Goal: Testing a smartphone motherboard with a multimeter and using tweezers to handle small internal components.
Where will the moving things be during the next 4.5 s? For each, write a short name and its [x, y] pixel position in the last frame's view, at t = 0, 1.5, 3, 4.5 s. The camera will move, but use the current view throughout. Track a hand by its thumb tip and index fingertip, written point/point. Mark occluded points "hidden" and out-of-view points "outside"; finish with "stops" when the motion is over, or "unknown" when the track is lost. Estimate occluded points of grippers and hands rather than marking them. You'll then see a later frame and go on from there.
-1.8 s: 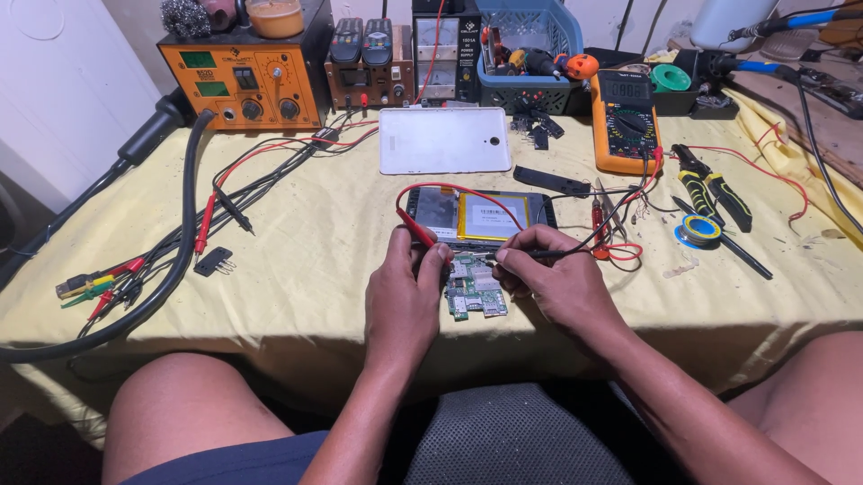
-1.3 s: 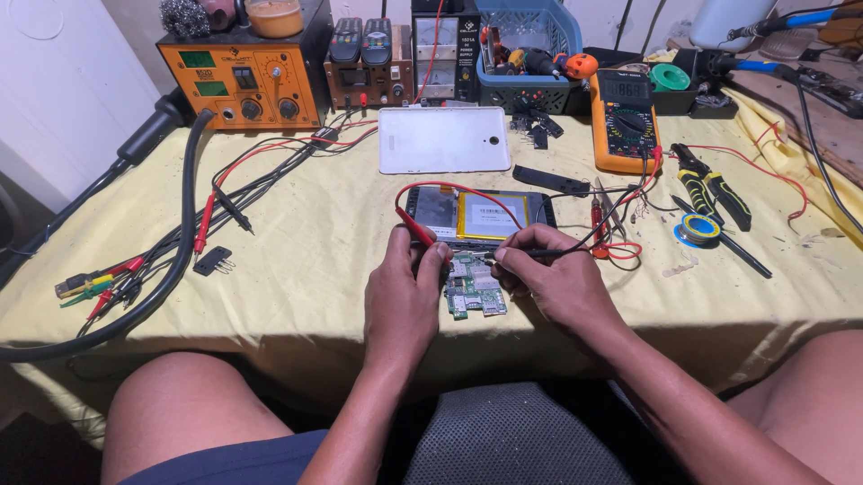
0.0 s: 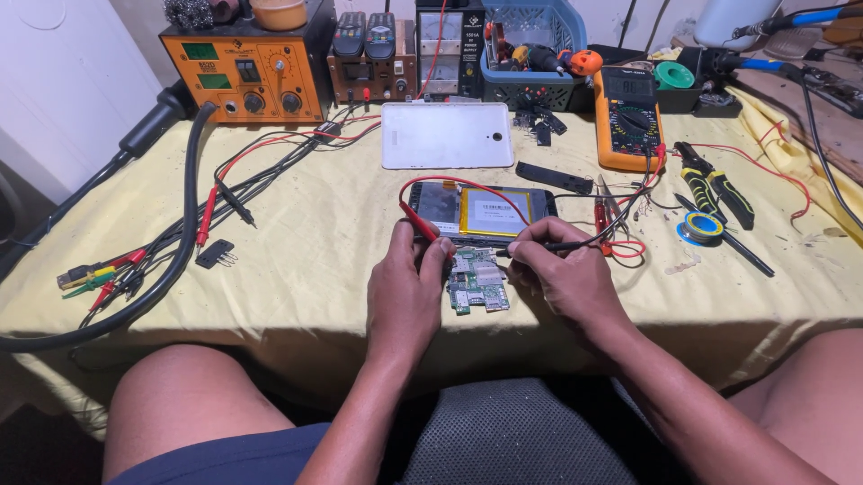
black multimeter probe: [542, 248] [529, 259] [527, 258] [537, 243]
right hand: [510, 252]/[510, 252] [493, 262]/[491, 255] [492, 264]/[490, 257] [513, 238]/[506, 245]

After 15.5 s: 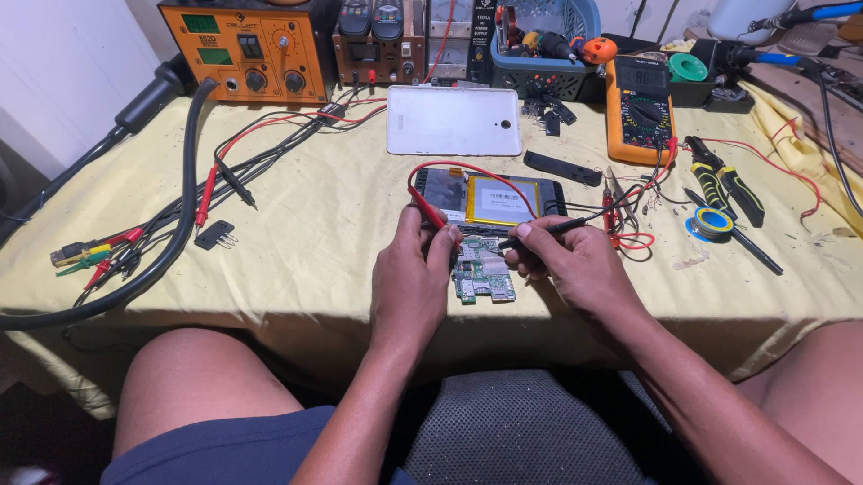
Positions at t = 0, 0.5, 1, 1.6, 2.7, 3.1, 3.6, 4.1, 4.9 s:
right hand: [516, 228]/[511, 239] [517, 230]/[512, 240] [512, 231]/[507, 241] [502, 231]/[501, 240] [500, 231]/[498, 240] [503, 231]/[502, 240] [504, 232]/[502, 242] [504, 230]/[501, 238] [498, 234]/[495, 241]

